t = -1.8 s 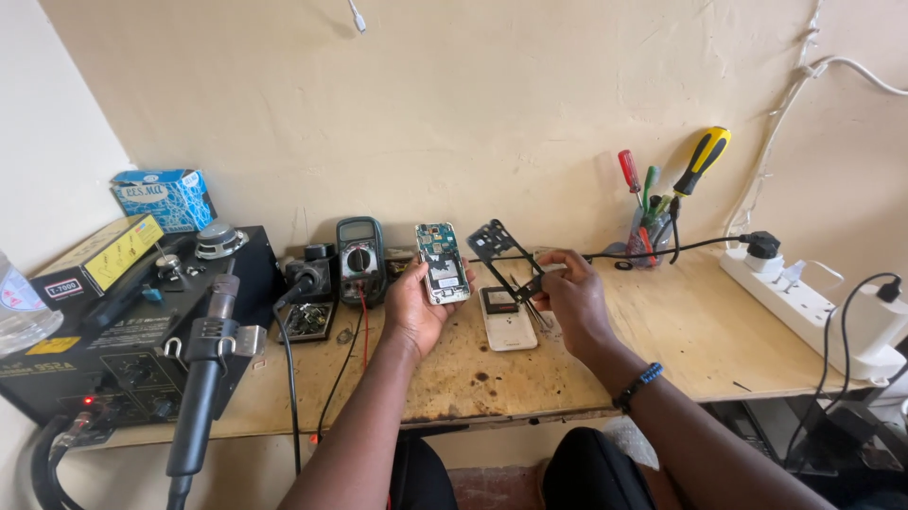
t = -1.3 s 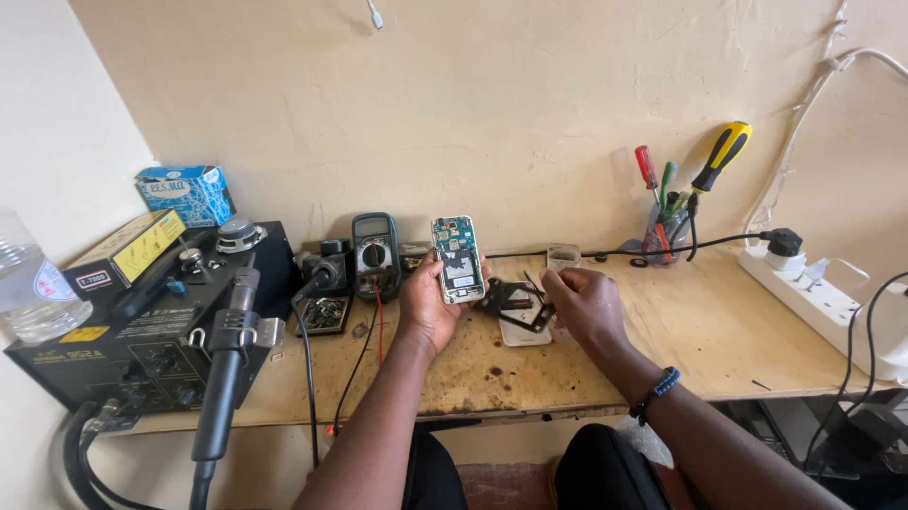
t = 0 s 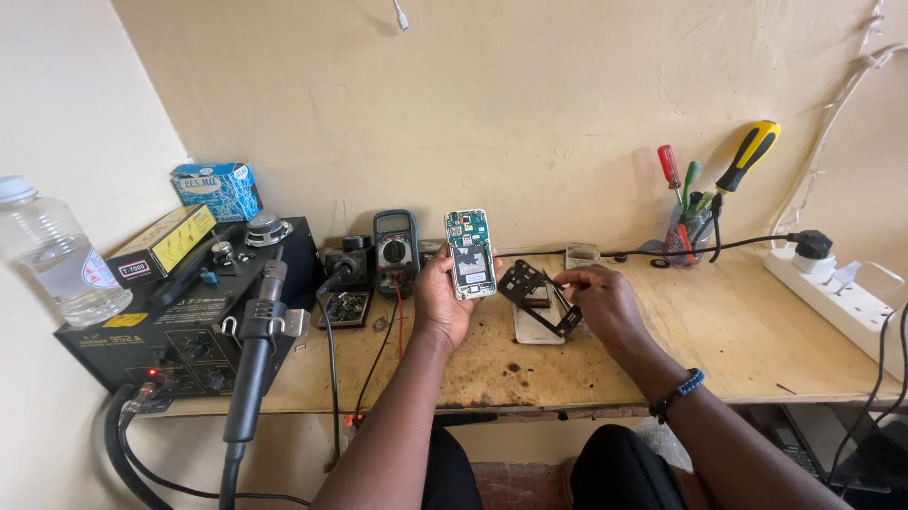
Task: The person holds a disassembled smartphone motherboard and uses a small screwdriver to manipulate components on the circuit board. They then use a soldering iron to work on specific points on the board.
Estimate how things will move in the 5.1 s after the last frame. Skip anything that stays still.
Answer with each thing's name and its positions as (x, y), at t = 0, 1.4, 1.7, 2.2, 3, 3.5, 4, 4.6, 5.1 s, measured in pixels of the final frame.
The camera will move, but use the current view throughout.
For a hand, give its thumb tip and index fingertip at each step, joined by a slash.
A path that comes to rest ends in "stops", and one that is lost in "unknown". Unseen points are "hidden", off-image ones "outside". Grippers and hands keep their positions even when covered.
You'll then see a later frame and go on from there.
opened smartphone with exposed motherboard: (471, 254) (471, 256) (471, 257) (472, 256) (477, 266) (491, 283) stops
metal tweezers: (558, 290) (562, 295) (560, 291) (556, 284) (553, 279) (564, 297) (563, 294) (524, 258) (529, 273)
left hand: (454, 256)/(458, 234) (451, 262)/(462, 233) (452, 262)/(463, 232) (453, 261)/(464, 232) (459, 262)/(467, 237) (465, 258)/(483, 233) (469, 256)/(492, 234) (479, 245)/(497, 247) (478, 244)/(497, 247)
right hand: (568, 291)/(554, 276) (576, 291)/(574, 282) (567, 304)/(561, 293) (560, 306)/(559, 308) (559, 289)/(563, 299) (559, 252)/(554, 253) (556, 258)/(552, 257) (529, 252)/(523, 246) (527, 258)/(521, 252)

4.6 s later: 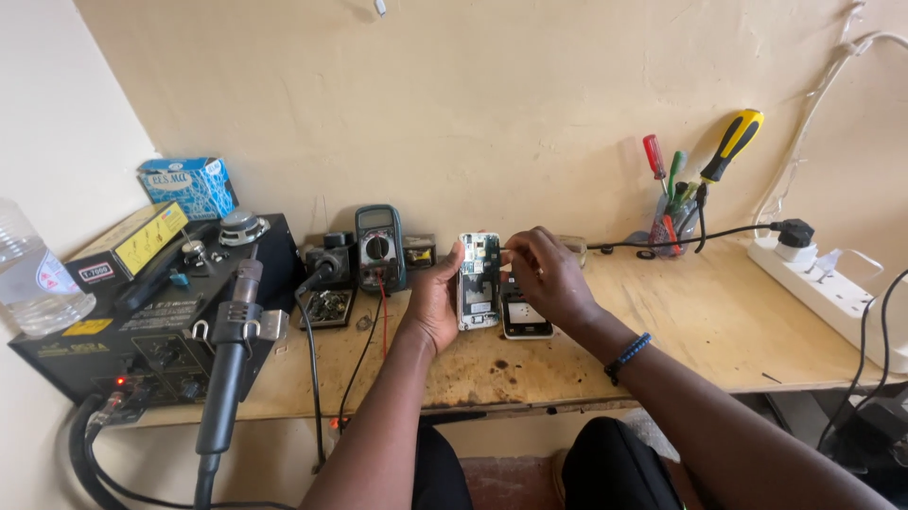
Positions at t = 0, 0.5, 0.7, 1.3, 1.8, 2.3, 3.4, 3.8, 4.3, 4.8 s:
metal tweezers: (508, 255) (513, 270) (516, 276) (516, 280) (511, 290) (508, 299) (499, 294) stops
left hand: (462, 243)/(481, 244) (461, 241)/(480, 244) (461, 246)/(484, 251) (466, 245)/(492, 254) (454, 238)/(471, 242) (449, 236)/(469, 241) (484, 253)/(484, 229) (485, 255)/(487, 230) (484, 256)/(488, 234) (477, 253)/(483, 234)
right hand: (513, 249)/(508, 243) (511, 255)/(505, 249) (508, 262)/(501, 254) (508, 262)/(499, 249) (506, 273)/(500, 252) (502, 286)/(501, 277) (500, 275)/(505, 275) stops

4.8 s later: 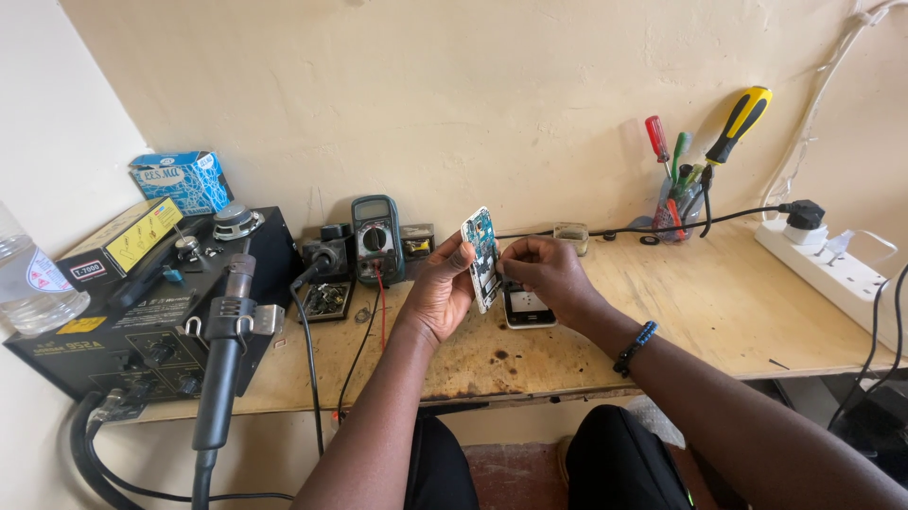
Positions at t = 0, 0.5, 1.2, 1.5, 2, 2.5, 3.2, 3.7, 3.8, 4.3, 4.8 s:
opened smartphone with exposed motherboard: (481, 259) (486, 262) (484, 261) (486, 260) (487, 262) (460, 255) (456, 256) (472, 257) (475, 258) (480, 257) (468, 254)
metal tweezers: (498, 283) (500, 285) (500, 283) (500, 283) (500, 284) (512, 271) (513, 269) (495, 267) (496, 266) (500, 272) (498, 275)
left hand: (474, 243)/(481, 223) (483, 249)/(487, 225) (482, 247)/(486, 222) (484, 249)/(488, 222) (483, 250)/(487, 223) (426, 220)/(460, 219) (417, 215)/(462, 219) (449, 223)/(477, 227) (453, 224)/(476, 226) (464, 231)/(478, 225) (446, 227)/(463, 224)

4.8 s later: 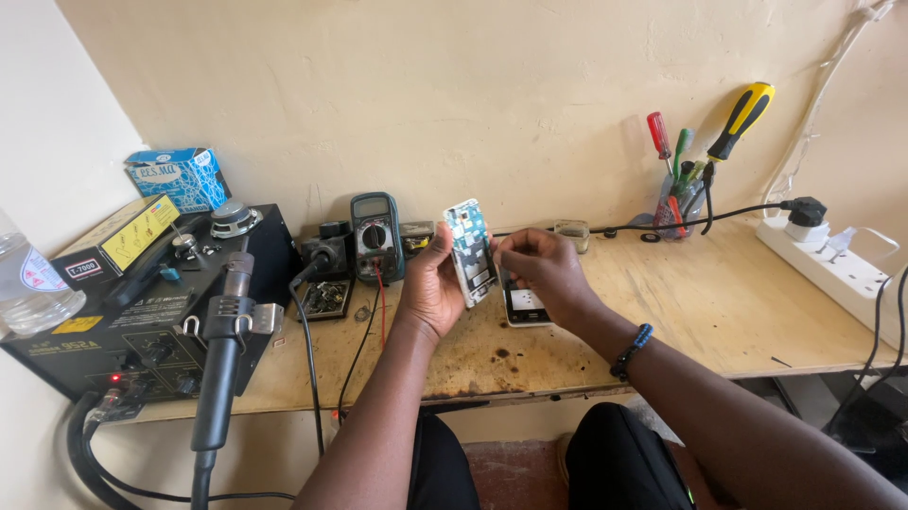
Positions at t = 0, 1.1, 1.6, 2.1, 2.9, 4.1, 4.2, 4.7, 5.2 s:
metal tweezers: (499, 273) (561, 219) (536, 224) (502, 257) (503, 259) (507, 260) (508, 260) (508, 258) (531, 240)
left hand: (447, 225)/(464, 222) (427, 232)/(471, 236) (427, 231)/(472, 236) (417, 231)/(456, 227) (423, 223)/(468, 222) (436, 225)/(473, 228) stops
right hand: (498, 257)/(500, 254) (554, 226)/(549, 218) (547, 248)/(523, 218) (513, 258)/(507, 256) (506, 264)/(505, 262) (514, 262)/(516, 265) (515, 260)/(516, 264) (513, 258)/(516, 263) (536, 236)/(532, 239)

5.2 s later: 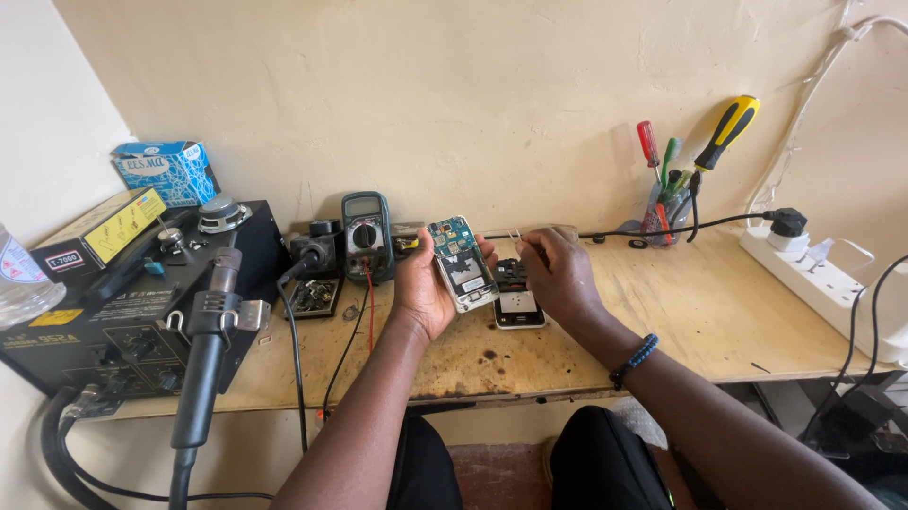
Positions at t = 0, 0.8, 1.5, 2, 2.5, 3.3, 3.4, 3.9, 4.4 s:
left hand: (424, 229)/(465, 233) (424, 219)/(472, 227) (429, 218)/(474, 223) (430, 219)/(472, 218) (431, 221)/(471, 217) (432, 220)/(471, 216) (434, 220)/(472, 216) (443, 223)/(480, 216) (444, 224)/(487, 218)

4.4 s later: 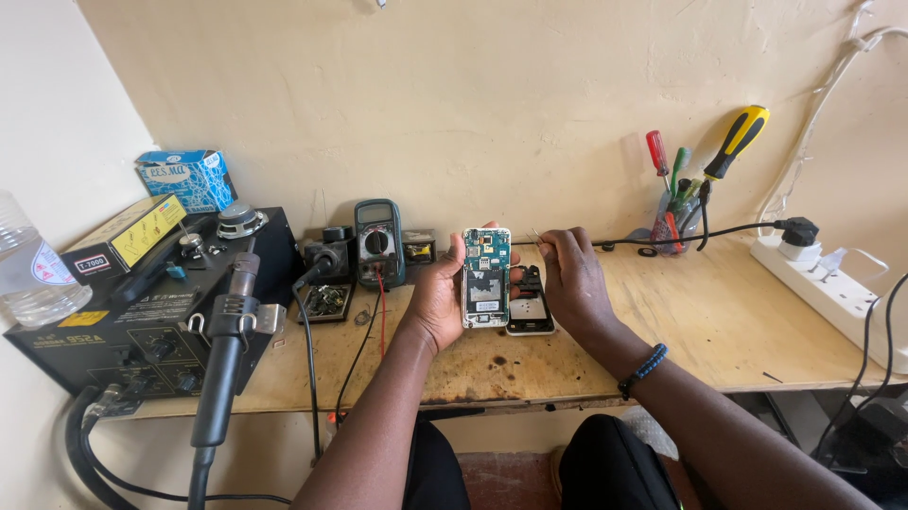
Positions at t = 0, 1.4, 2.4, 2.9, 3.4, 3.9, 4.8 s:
metal tweezers: (539, 241) (529, 237) (526, 240) (514, 238) (504, 247) (504, 248) (518, 279)
left hand: (455, 231)/(498, 225) (457, 229)/(495, 222) (457, 230)/(486, 222) (435, 229)/(470, 222) (446, 229)/(475, 221) stops
right hand: (547, 243)/(541, 242) (506, 233)/(504, 242) (507, 242)/(502, 240) (512, 248)/(507, 234) (504, 251)/(502, 242) (501, 253)/(501, 245) (503, 248)/(505, 251)

